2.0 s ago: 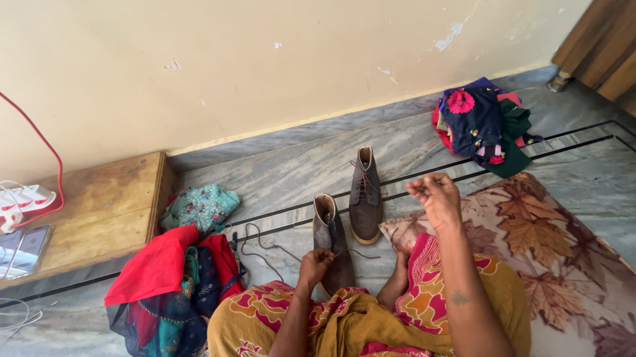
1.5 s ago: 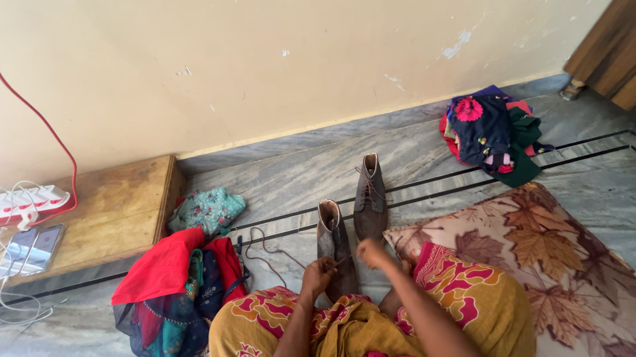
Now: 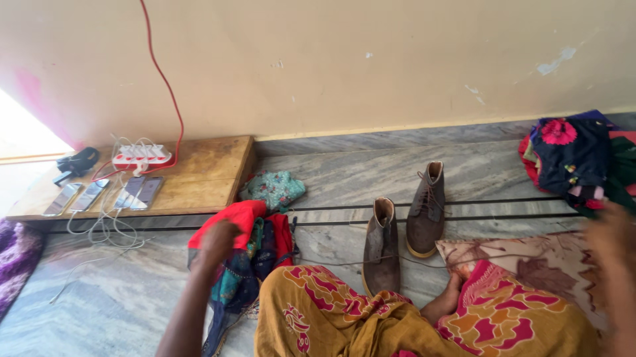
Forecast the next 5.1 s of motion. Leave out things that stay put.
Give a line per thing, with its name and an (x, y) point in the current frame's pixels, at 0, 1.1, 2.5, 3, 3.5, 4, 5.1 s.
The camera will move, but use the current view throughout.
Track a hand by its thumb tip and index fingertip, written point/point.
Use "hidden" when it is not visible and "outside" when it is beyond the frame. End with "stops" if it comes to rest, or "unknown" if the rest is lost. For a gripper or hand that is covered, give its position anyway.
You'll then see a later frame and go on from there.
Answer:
brown shoelace: (383, 260) (406, 276) (414, 278) (413, 276) (382, 260) (364, 256) (447, 279)
left hand: (237, 236)/(244, 234) (381, 261)/(366, 248) (365, 256)/(368, 254) (364, 255)/(365, 253) (348, 242)/(347, 243) (221, 224)/(222, 226) (439, 229)/(432, 224)
right hand: (566, 223)/(571, 205) (392, 239)/(391, 239) (377, 256)/(377, 257) (376, 257)/(376, 253) (388, 245)/(389, 244) (434, 272)/(431, 268) (504, 239)/(482, 233)

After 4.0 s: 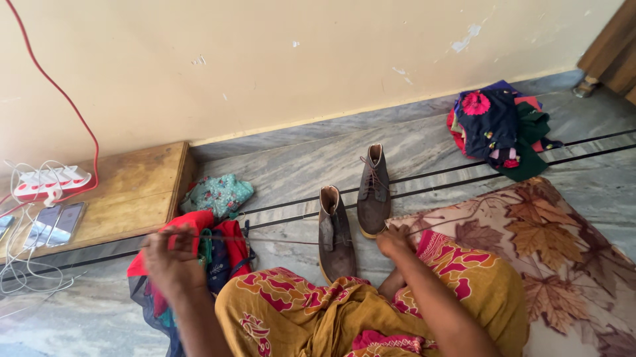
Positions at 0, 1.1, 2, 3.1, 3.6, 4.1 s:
brown shoelace: (318, 243) (368, 251) (347, 240) (357, 225) (361, 182) (326, 156)
left hand: (157, 234)/(159, 235) (339, 202)/(331, 198) (372, 207)/(376, 198) (381, 201)/(382, 182) (345, 239)/(346, 235) (355, 256)/(326, 228)
right hand: (389, 247)/(386, 244) (422, 205)/(404, 202) (373, 209)/(366, 196) (377, 180)/(370, 174) (395, 99)/(388, 103) (352, 105)/(343, 108)

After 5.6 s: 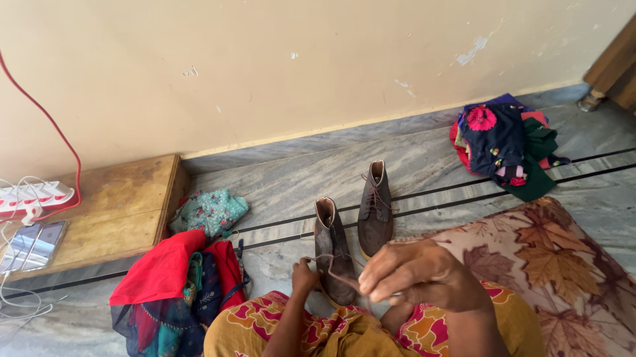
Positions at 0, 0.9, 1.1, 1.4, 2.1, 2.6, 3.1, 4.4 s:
brown shoelace: (336, 274) (369, 275) (340, 262) (335, 262) (321, 260) (314, 252) (337, 268) (371, 231)
left hand: (323, 269)/(308, 258) (341, 298)/(347, 283) (341, 298)/(346, 286) (340, 303)/(343, 294) (313, 250)/(315, 240) (287, 257)/(293, 248) (340, 248)/(342, 246) (317, 250)/(315, 245)
right hand: (400, 301)/(384, 298) (388, 239)/(386, 235) (341, 247)/(347, 242) (342, 249)/(346, 242) (344, 250)/(344, 245) (343, 250)/(343, 245) (346, 247)/(345, 245) (442, 188)/(442, 187)

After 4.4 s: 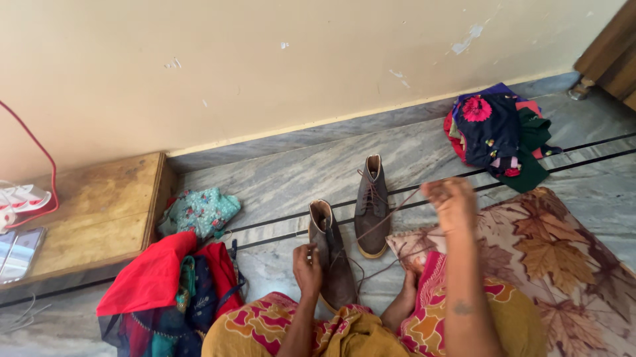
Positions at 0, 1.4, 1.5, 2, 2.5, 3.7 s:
brown shoelace: (373, 230) (347, 266) (348, 264) (366, 249) (402, 254) (372, 263)
left hand: (317, 250)/(315, 245) (347, 273)/(344, 269) (350, 275)/(348, 272) (345, 277)/(346, 274) (349, 293)/(348, 291) (342, 272)/(342, 272)
right hand: (447, 186)/(446, 185) (350, 257)/(353, 237) (351, 255)/(357, 233) (395, 218)/(410, 201) (506, 176)/(503, 168) (456, 249)/(443, 249)

